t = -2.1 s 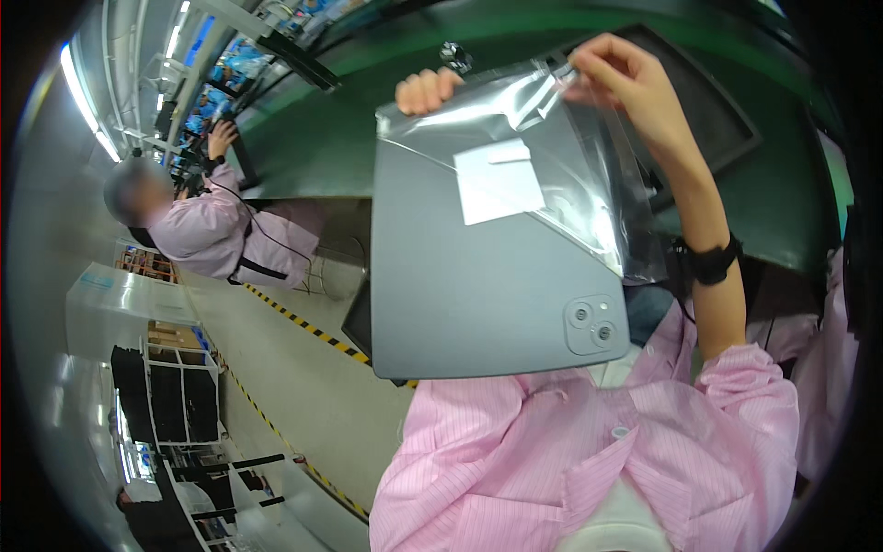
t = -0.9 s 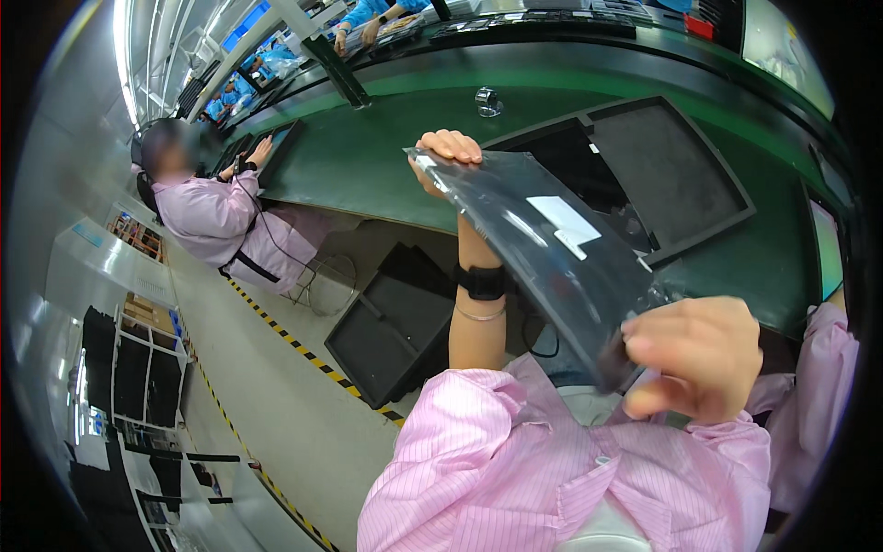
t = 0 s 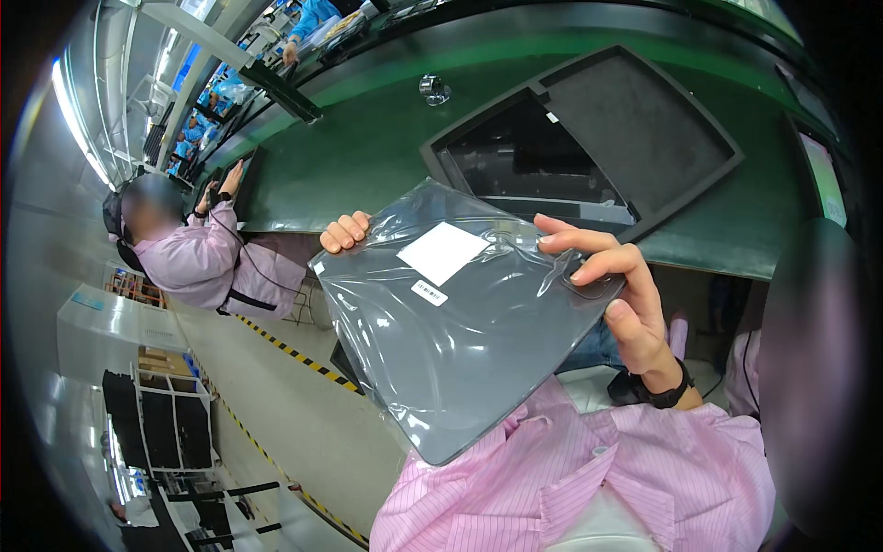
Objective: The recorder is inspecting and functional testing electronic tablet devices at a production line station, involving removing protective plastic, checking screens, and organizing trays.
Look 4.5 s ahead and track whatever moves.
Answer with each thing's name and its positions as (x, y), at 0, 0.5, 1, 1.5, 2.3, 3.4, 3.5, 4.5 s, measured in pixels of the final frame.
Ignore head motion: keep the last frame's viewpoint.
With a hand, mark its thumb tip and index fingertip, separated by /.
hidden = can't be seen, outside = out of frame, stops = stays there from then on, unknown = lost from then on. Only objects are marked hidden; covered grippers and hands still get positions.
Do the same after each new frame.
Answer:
grey tablet with plastic film: (462, 315) (454, 327) (444, 340) (448, 334) (430, 349) (456, 351) (455, 353) (571, 294)
left hand: (334, 273)/(335, 250) (341, 268)/(344, 258) (328, 255)/(332, 255) (328, 250)/(334, 251) (367, 262)/(369, 260) (350, 263)/(363, 265) (353, 262)/(369, 264) (500, 320)/(503, 320)
right hand: (611, 308)/(580, 275) (608, 333)/(563, 293) (579, 410)/(567, 386) (549, 326)/(543, 327) (540, 402)/(532, 394) (512, 371)/(490, 343) (519, 358)/(501, 328) (673, 201)/(643, 196)

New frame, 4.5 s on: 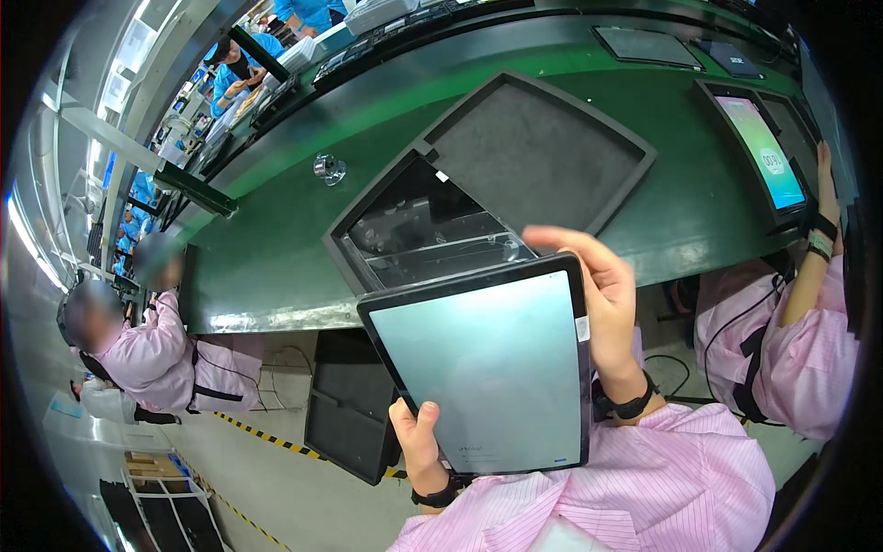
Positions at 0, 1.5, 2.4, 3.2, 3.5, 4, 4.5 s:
grey tablet with plastic film: (486, 366) (498, 358) (515, 339) (536, 176) (537, 175) (541, 183) (552, 195)
left hand: (427, 399)/(435, 393) (447, 386)/(458, 383) (454, 358)/(475, 366) (479, 190)/(510, 211) (485, 194)/(512, 216) (488, 204)/(498, 239) (418, 88)/(419, 116)
right hand: (573, 248)/(538, 251) (592, 235)/(524, 216) (602, 201)/(541, 180) (518, 58)/(484, 62) (511, 70)/(483, 75) (521, 83)/(494, 86) (532, 96)/(506, 94)

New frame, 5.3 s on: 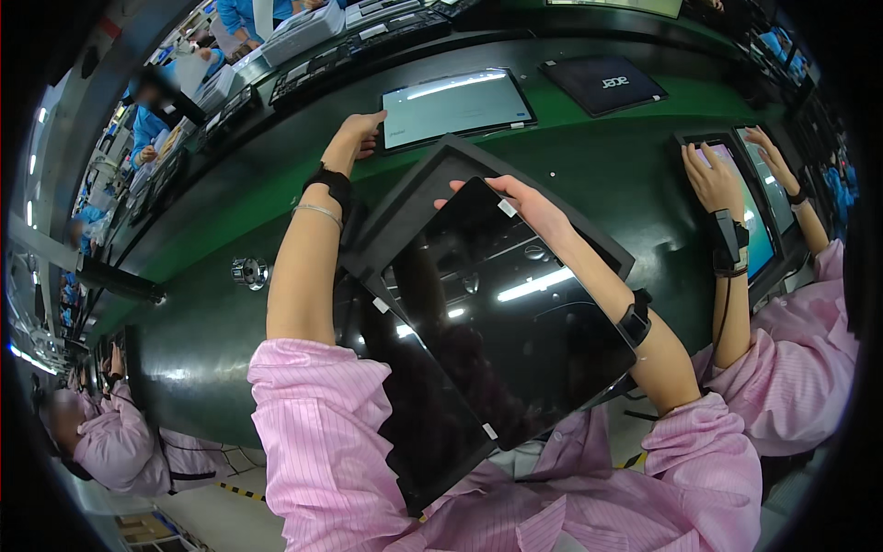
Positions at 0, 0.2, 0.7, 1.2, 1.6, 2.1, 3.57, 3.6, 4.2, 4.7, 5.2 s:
grey tablet with plastic film: (506, 310) (511, 308) (512, 309) (514, 319) (513, 330) (510, 330) (446, 254) (440, 252) (363, 303) stops
tablet with pale setup screen: (455, 108) (452, 108) (437, 103) (327, 165) (284, 419) (249, 475) (255, 525) (257, 527) (263, 528) (270, 534) (269, 543)
left hand: (389, 109)/(378, 133) (384, 106)/(370, 134) (380, 96)/(378, 105) (211, 169)/(215, 159) (302, 516)/(256, 503) (264, 549)/(264, 533) outside outside outside outside outside
right hand: (491, 180)/(452, 189) (496, 179)/(456, 187) (495, 180)/(456, 188) (490, 177)/(449, 186) (487, 177)/(448, 184) (488, 178)/(451, 181) (411, 145)/(423, 152) (408, 144)/(416, 150) (315, 203)/(295, 182) (239, 272)/(240, 252) (241, 272)/(246, 255)

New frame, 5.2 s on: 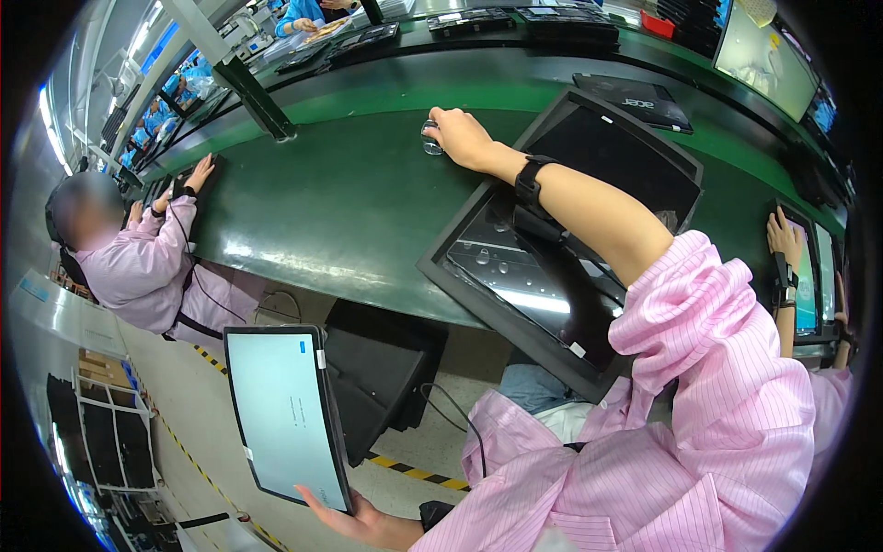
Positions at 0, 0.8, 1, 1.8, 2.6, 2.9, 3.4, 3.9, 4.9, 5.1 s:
grey tablet with plastic film: (618, 163) (615, 180) (581, 202) (414, 190) (353, 182) stops
black foam tray: (573, 235) (564, 229) (524, 215) (382, 195) (340, 186) stops
tablet with dark screen: (531, 276) (521, 260) (464, 234) (330, 188) (287, 178) (279, 182) stops
tablet with pale setup screen: (283, 414) (302, 412) (296, 427) (291, 449) (290, 443) (292, 453) (337, 409) (446, 294) (501, 274) (505, 278)
Acer tablet: (633, 102) (633, 102) (633, 102) (633, 102) (633, 102) (633, 102) (531, 79) (472, 182) (460, 321) (467, 328)
small shiny metal fixture: (433, 135) (398, 104) stops
left hand: (297, 491)/(301, 481) (306, 490)/(309, 474) (309, 502)/(311, 485) (310, 515)/(313, 503) (308, 515)/(310, 502) (334, 517)/(314, 513) (329, 494)/(329, 477) (419, 355)/(405, 339) (476, 311)/(456, 292) (499, 313)/(472, 294)
right hand: (428, 132)/(437, 122) (602, 343)/(572, 327) (492, 342)/(485, 315) (432, 316)/(388, 260) (396, 268)/(356, 224) (507, 120)/(506, 83) (563, 93)/(551, 77) (587, 144)/(554, 122) (573, 269)/(586, 299) (557, 244)/(540, 263)

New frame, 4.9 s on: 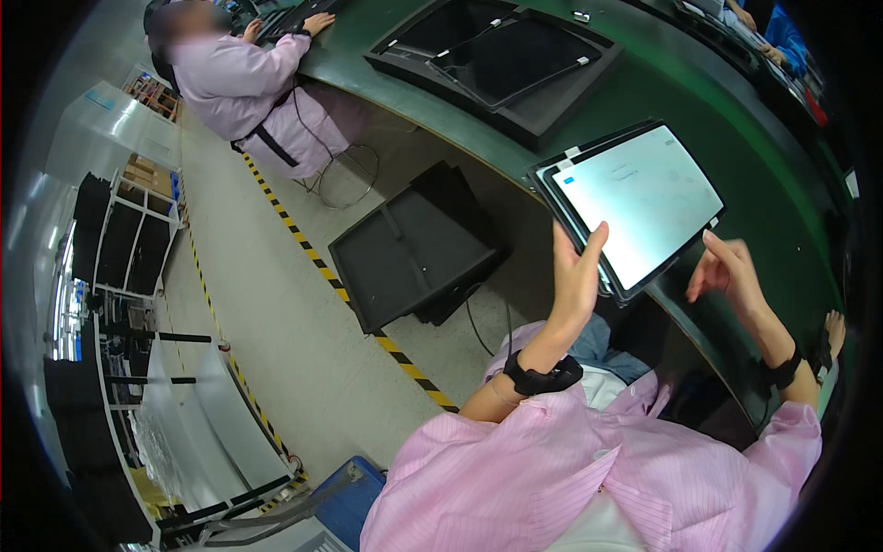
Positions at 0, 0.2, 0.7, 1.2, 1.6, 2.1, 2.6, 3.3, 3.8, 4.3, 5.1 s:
tablet with pale setup screen: (637, 204) (638, 210) (649, 212) (650, 212) (666, 217) (723, 278) (701, 234) (742, 224) (758, 249) (759, 235) (759, 235)
Acer tablet: (621, 207) (617, 220) (624, 222) (631, 214) (653, 218) (718, 274) (698, 230) (659, 214) stops
black foam tray: (411, 253) (411, 253) (408, 255) (409, 255) (417, 284) (526, 197) (707, 233) (691, 224) (702, 232) (690, 225) (691, 231)
left hand: (601, 225)/(586, 200) (625, 236)/(603, 208) (364, 297)/(343, 300) (360, 316)/(350, 319) (334, 380)/(334, 368) (392, 302)/(387, 285) (597, 266)/(586, 227) (602, 273)/(585, 231) (597, 275)/(583, 235) (595, 279)/(577, 237) (588, 31)/(577, 7)
right hand: (698, 238)/(693, 274) (693, 209)/(667, 219) (689, 214)/(675, 215) (692, 219)/(678, 216) (704, 236)/(687, 228) (764, 313)/(753, 293) (729, 239)/(713, 240) (778, 204)/(769, 223) (787, 237)/(781, 237) (695, 265)/(713, 231) (774, 339)/(775, 317)

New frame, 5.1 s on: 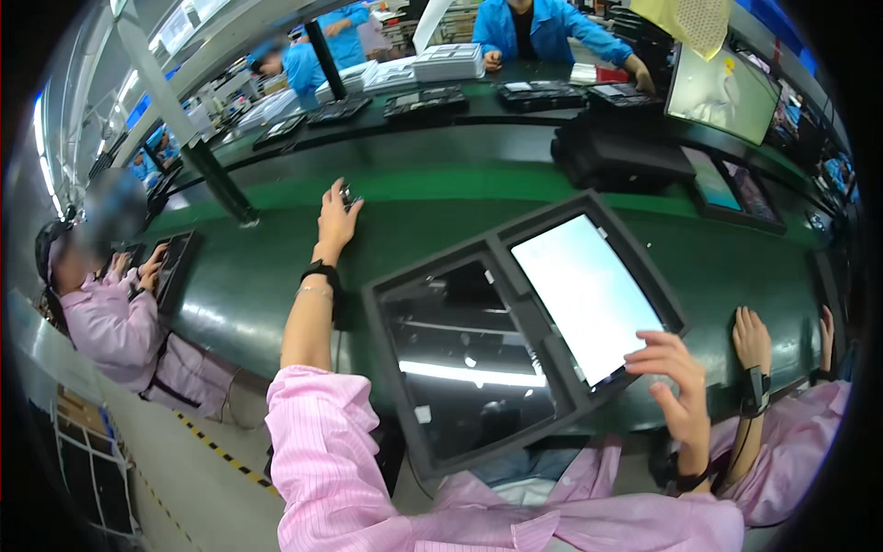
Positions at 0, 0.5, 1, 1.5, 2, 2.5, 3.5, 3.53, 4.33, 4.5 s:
small shiny metal fixture: (346, 197) (322, 289) (320, 310) stops
left hand: (358, 200)/(339, 180) (327, 290)/(314, 275) (319, 317)/(308, 299) (317, 320)/(296, 301) (337, 310)/(294, 300) stops
right hand: (645, 390)/(634, 371) (629, 397)/(606, 373) (602, 421)/(585, 392) (623, 382)/(615, 359) (612, 235)/(599, 215) (636, 237)/(618, 220) (623, 353)/(603, 342) (618, 336)/(597, 324) (507, 276)/(499, 269) (493, 282)/(495, 270)

